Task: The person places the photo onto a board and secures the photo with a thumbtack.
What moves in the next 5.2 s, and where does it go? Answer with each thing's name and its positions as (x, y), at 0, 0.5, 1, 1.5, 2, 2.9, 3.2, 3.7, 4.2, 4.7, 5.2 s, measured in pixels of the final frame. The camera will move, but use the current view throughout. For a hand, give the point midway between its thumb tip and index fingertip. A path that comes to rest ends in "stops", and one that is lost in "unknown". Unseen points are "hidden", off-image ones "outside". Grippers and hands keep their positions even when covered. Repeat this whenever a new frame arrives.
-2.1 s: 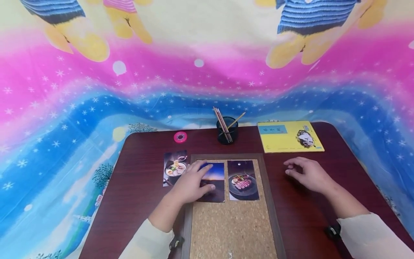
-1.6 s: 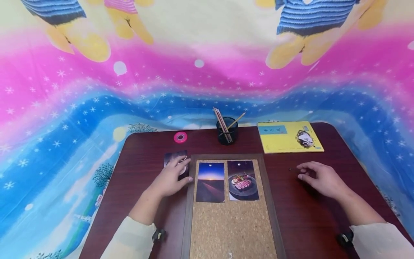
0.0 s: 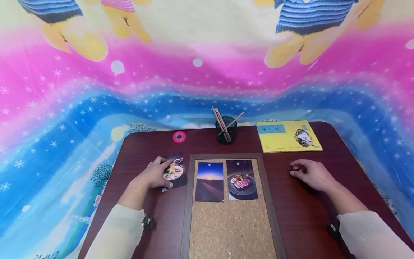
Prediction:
ramen bowl photo: (173, 171) (174, 172) (174, 172) (173, 172) (173, 173) (176, 174) (184, 176) (200, 183) (213, 195) (224, 206) (229, 218)
small metal thumbtack: (289, 168) (287, 168) (286, 168) (287, 169) (287, 169) (285, 172) (281, 173) (274, 179) (265, 183) (255, 187) (250, 190)
left hand: (174, 173) (174, 175) (173, 174) (173, 174) (173, 175) (177, 174) (186, 178) (201, 185) (215, 197) (225, 208) (230, 219)
right hand: (294, 170) (290, 169) (290, 170) (292, 170) (291, 170) (289, 173) (285, 175) (278, 180) (269, 186) (259, 189) (253, 191)

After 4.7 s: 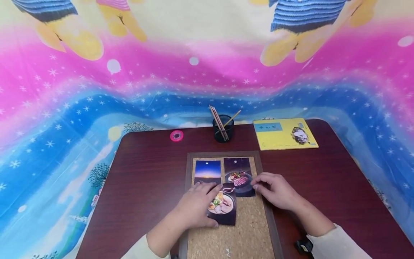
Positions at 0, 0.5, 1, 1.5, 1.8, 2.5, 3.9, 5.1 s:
ramen bowl photo: (221, 204) (227, 215) (229, 223) (229, 227) (230, 228) (229, 229) (228, 229) hidden
small metal thumbtack: (252, 185) (247, 187) (240, 192) (231, 199) (226, 200) (222, 202) stops
left hand: (222, 205) (228, 217) (230, 226) (231, 231) (229, 231) stops
right hand: (256, 187) (250, 189) (242, 193) (233, 200) (229, 201) (226, 204) stops

